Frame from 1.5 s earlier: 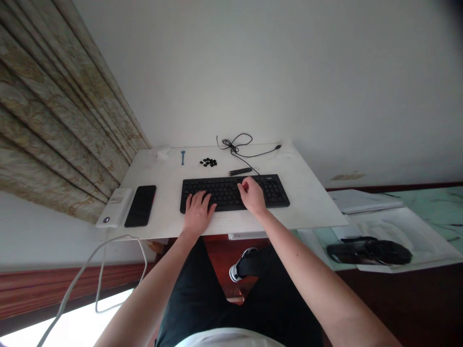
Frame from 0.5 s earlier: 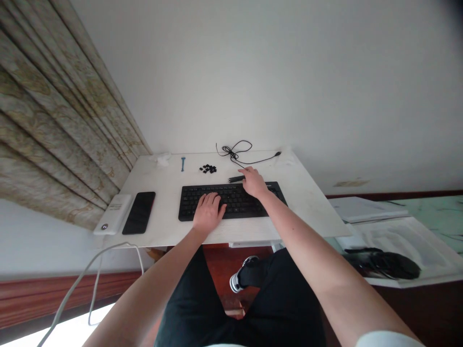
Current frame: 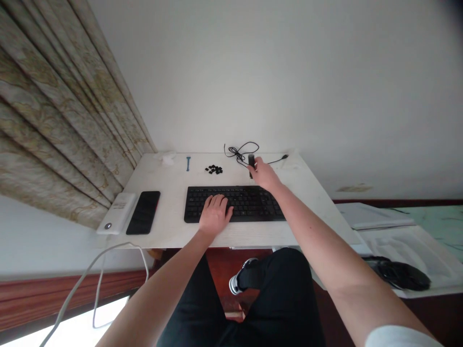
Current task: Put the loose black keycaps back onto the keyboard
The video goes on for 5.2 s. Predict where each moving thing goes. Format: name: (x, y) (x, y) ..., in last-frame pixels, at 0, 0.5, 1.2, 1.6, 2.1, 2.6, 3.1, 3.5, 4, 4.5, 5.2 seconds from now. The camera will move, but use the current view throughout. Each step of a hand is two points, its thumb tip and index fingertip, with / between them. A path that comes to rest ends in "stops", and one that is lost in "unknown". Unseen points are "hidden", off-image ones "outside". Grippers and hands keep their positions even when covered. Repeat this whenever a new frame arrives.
keycap puller with dark handle: (251, 164) (256, 184) (253, 184) (248, 183) (248, 181) (243, 181) (240, 180) (239, 182) (246, 183) stops
right hand: (248, 169)/(251, 167) (246, 187)/(249, 188) (237, 190)/(241, 192) (233, 191)/(238, 193) (232, 191)/(237, 192) (231, 191)/(235, 194) (229, 190)/(232, 193) (230, 191)/(231, 194) (233, 191)/(235, 194) stops

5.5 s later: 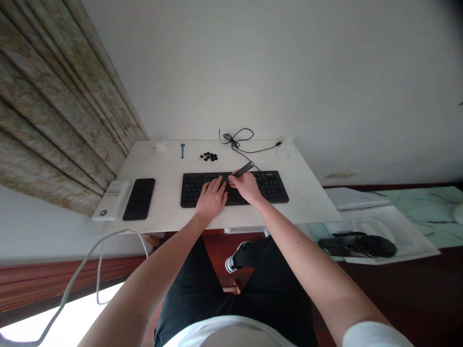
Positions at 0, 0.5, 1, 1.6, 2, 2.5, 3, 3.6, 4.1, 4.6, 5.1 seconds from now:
keycap puller with dark handle: (243, 170) (243, 171) (266, 149) (229, 164) stops
left hand: (226, 194)/(226, 185) (226, 194)/(227, 184) (226, 193)/(225, 187) (225, 193)/(224, 187) (224, 193)/(223, 189) (224, 193)/(223, 188) (224, 193)/(223, 188) (225, 193)/(224, 187) (225, 193)/(225, 186) (224, 186)/(225, 182) (209, 160)/(207, 153)
right hand: (228, 177)/(231, 176) (229, 177)/(231, 177) (251, 153)/(251, 158) (232, 167)/(233, 163) (225, 185)/(221, 183) (227, 181)/(223, 182) (225, 184)/(225, 185) (225, 186)/(228, 183) (233, 177)/(236, 181) (248, 186)/(249, 191) (247, 185)/(248, 190)

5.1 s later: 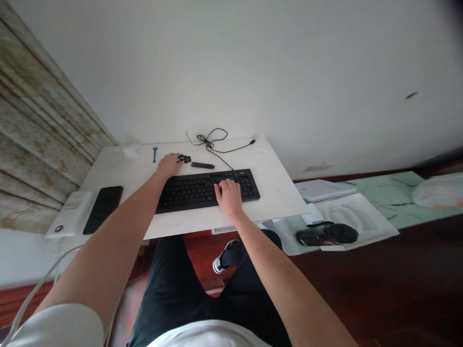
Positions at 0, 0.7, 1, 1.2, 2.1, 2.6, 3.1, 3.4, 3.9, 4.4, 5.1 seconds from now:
black keycap: hidden hidden (171, 164) (170, 165) (193, 202) (225, 183) (220, 173) (220, 174) (220, 175) (221, 175) hidden
left hand: (182, 162)/(181, 156) (177, 166)/(177, 164) (171, 165)/(175, 165) (172, 159)/(173, 155) (194, 200)/(190, 202) (193, 205)/(196, 198) stops
right hand: (216, 186)/(219, 190) (217, 186)/(219, 191) (217, 186)/(219, 191) (217, 186)/(219, 191) (192, 204)/(192, 203) (220, 182)/(223, 183) (218, 175)/(220, 176) (219, 176)/(219, 176) (219, 178)/(221, 175) (219, 179)/(220, 175) (233, 180)/(233, 180)

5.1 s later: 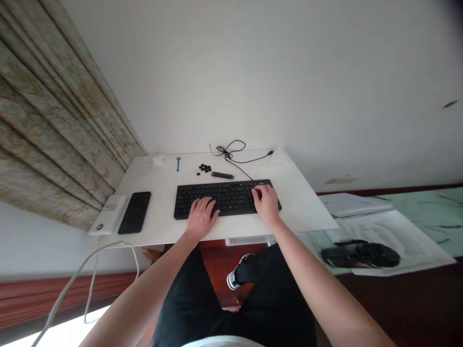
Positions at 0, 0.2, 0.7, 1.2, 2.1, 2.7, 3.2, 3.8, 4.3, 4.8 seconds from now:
black keycap: (198, 173) (198, 173) (199, 173) (207, 178) (214, 213) (235, 189) (232, 184) stops
left hand: (217, 211)/(217, 204) (207, 193)/(209, 189) (200, 175)/(202, 175) (204, 177)/(209, 175) (212, 209)/(214, 210) (208, 211)/(207, 202) stops
right hand: (254, 190)/(253, 190) (254, 194)/(254, 194) (255, 192)/(254, 194) (256, 192)/(255, 194) (215, 216)/(217, 216) (232, 190)/(232, 191) (231, 187)/(231, 187) stops

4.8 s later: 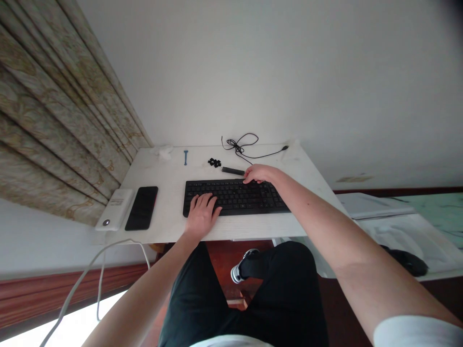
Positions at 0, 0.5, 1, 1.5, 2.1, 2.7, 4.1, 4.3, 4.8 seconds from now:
black keycap: hidden hidden hidden hidden hidden (217, 163) (248, 204) (270, 197) (285, 180)
left hand: (219, 208)/(217, 199) (219, 209)/(218, 199) (219, 208)/(217, 199) (218, 207)/(217, 199) (216, 187)/(217, 183) (218, 168)/(219, 168) (234, 210)/(234, 208) (229, 212)/(228, 207) (231, 213)/(229, 203)
right hand: (240, 185)/(243, 181) (243, 188)/(245, 182) (238, 174)/(240, 171) (250, 172)/(250, 166) (292, 192)/(289, 189) (290, 191)/(288, 189) (246, 203)/(247, 202) (274, 192)/(275, 194) (282, 183)/(283, 180)

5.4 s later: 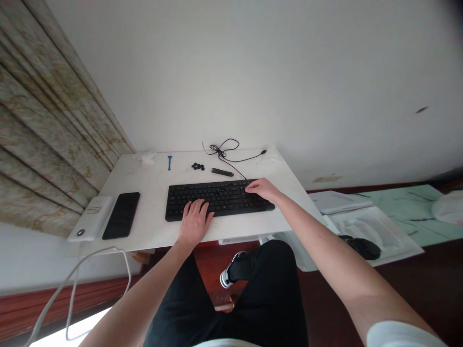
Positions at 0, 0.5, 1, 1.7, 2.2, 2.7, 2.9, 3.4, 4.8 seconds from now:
black keycap: hidden hidden hidden hidden hidden (195, 168) (192, 168) (191, 172) (216, 205)
left hand: (212, 214)/(211, 205) (212, 214)/(210, 205) (212, 215)/(209, 205) (207, 204)/(207, 196) (199, 169)/(201, 163) (196, 171)/(198, 164) (193, 170)/(194, 163) (187, 178)/(193, 176) (178, 207)/(181, 205)
right hand: (245, 191)/(245, 191) (244, 192)/(249, 190) (243, 194)/(253, 192) (269, 189)/(270, 200) (255, 192)/(255, 198) (254, 192)/(255, 199) (254, 192)/(255, 199) (254, 192)/(255, 199) (212, 203)/(217, 206)

